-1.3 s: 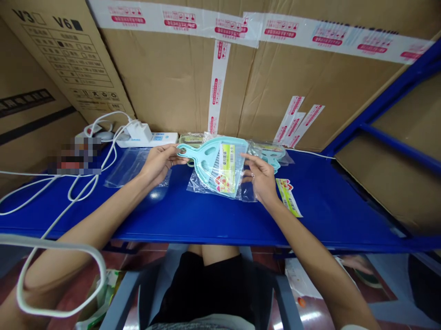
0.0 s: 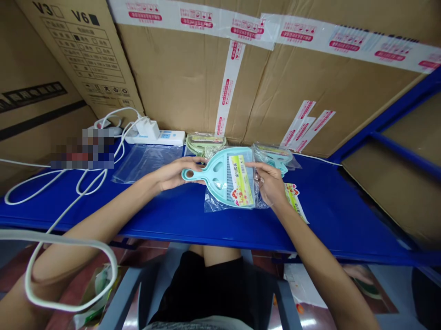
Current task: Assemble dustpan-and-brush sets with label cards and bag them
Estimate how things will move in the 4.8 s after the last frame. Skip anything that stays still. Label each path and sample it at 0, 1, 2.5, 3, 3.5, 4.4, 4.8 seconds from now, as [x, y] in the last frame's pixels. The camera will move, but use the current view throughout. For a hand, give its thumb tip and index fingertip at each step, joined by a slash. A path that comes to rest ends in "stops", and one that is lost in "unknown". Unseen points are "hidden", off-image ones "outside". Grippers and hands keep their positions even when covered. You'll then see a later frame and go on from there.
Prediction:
bagged blue dustpan set: [229, 178] [222, 178] [230, 171] hidden hidden [277, 151] [277, 151]
left hand: [204, 171]/[211, 164] [208, 165]/[204, 158] [206, 158]/[209, 154] [210, 158]/[219, 159] [210, 156]/[218, 164] [187, 149]/[187, 146] [183, 149]/[185, 144]
right hand: [253, 167]/[247, 167] [235, 186]/[232, 172] [252, 164]/[245, 165] unknown

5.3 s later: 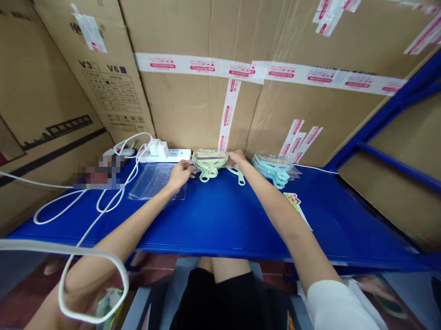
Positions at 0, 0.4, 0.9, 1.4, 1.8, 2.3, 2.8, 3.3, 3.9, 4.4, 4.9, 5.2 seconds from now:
bagged green dustpan set: [209, 160] [211, 158] [217, 167] [222, 191] [227, 215] [227, 217] [225, 218] [233, 201] [275, 159] [268, 161] [275, 162] [275, 162]
left hand: [194, 168]/[193, 164] [196, 165]/[193, 160] [205, 162]/[207, 159] [212, 175]/[214, 176] [221, 190]/[224, 190] [223, 189]/[224, 193] [219, 190]/[222, 186] [222, 183]/[225, 183] [216, 172]/[224, 177] [216, 175]/[219, 176] [208, 175]/[208, 173] [211, 180]/[205, 182]
right hand: [225, 149]/[227, 152] [226, 147]/[229, 150] [241, 154]/[245, 158] [250, 166]/[247, 164] [238, 196]/[234, 192] [231, 212]/[222, 198] [233, 209]/[223, 198] [239, 193]/[234, 182] [275, 149]/[271, 150] [267, 171]/[265, 160] [268, 167]/[267, 156] [240, 187]/[234, 185]

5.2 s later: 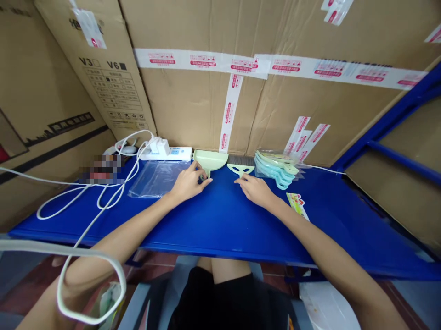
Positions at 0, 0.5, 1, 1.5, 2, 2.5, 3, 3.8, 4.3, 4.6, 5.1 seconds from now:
green dustpan: [210, 160] [216, 169] [231, 188] [235, 197] [237, 200] [238, 202] [237, 203] [230, 197] stops
green hand brush: [240, 168] [263, 159] [254, 182] [248, 185] [240, 193] [234, 199] [231, 201] [226, 194] stops
left hand: [210, 178]/[204, 180] [204, 182]/[203, 173] [208, 189]/[211, 175] [215, 194]/[216, 179] [217, 197]/[218, 181] [215, 198]/[219, 177] [225, 191]/[221, 193] [218, 190]/[215, 189] stops
right hand: [240, 186]/[234, 183] [294, 153]/[287, 154] [271, 164]/[268, 164] [237, 212]/[245, 161] unknown

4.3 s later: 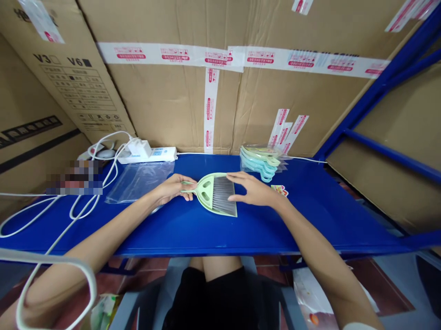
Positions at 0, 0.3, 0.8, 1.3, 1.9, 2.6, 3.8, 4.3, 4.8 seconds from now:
green dustpan: [217, 193] [217, 194] [218, 194] [218, 194] [214, 175] [220, 190] [219, 197] [219, 196] [214, 201]
green hand brush: [212, 192] [212, 192] [212, 193] [213, 192] [212, 175] [220, 192] [220, 199] [219, 199] [211, 204]
yellow-green label card: [280, 192] [280, 192] [280, 192] [280, 192] [284, 208] [225, 176] [217, 187] [217, 188] [215, 192]
left hand: [202, 187]/[200, 189] [203, 187]/[201, 189] [203, 188]/[201, 189] [203, 188]/[201, 189] [202, 178]/[198, 179] [206, 200]/[212, 198] [194, 177]/[195, 178] [201, 185]/[197, 179] [202, 182]/[202, 183]
right hand: [229, 199]/[224, 179] [225, 208]/[219, 183] [222, 211]/[211, 183] [250, 199]/[243, 192] [276, 198]/[281, 195] [238, 180]/[235, 175] [236, 178]/[234, 173] [234, 184]/[237, 187] [237, 175]/[241, 187]

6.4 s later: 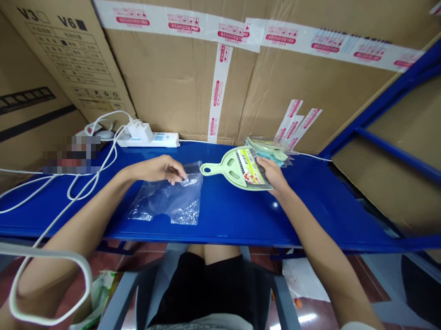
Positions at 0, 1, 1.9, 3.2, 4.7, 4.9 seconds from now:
green dustpan: [243, 169] [232, 191] [216, 209] [228, 172] [219, 175] [219, 175]
green hand brush: [237, 168] [225, 193] [208, 215] [222, 171] [213, 173] [213, 173]
yellow-green label card: [249, 167] [234, 187] [225, 212] [236, 175] [226, 177] [226, 177]
clear plastic bag: [169, 197] [191, 236] [195, 232] [220, 172] [222, 177] [222, 177]
left hand: [184, 183]/[189, 182] [212, 209]/[213, 209] [220, 202]/[220, 203] [198, 164]/[200, 162] [192, 166]/[193, 163] [192, 166]/[194, 163]
right hand: [251, 155]/[249, 160] [233, 171]/[234, 177] [221, 179]/[226, 189] [249, 162]/[246, 168] [239, 170]/[244, 167] [237, 170]/[240, 168]

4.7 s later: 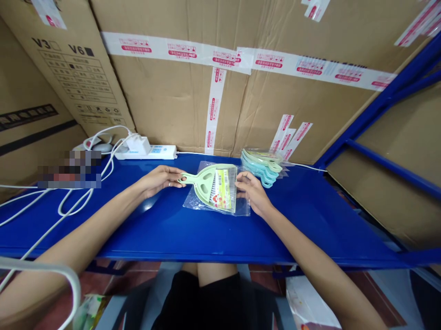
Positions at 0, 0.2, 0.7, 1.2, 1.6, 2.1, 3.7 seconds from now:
green dustpan: [214, 187] [214, 187] [216, 189] [215, 182] [223, 174] [288, 145] [253, 157]
green hand brush: [208, 185] [208, 185] [209, 187] [208, 181] [215, 174] [287, 149] hidden
yellow-green label card: [221, 189] [221, 189] [222, 191] [222, 184] [231, 175] [290, 141] hidden
clear plastic bag: [217, 190] [217, 190] [217, 192] [219, 184] [231, 176] [291, 147] [252, 155]
right hand: [234, 182]/[238, 179] [231, 182]/[235, 180] [225, 194]/[223, 182] [243, 174]/[248, 173] [236, 173]/[240, 164] [288, 131]/[282, 132] [259, 169]/[255, 160]

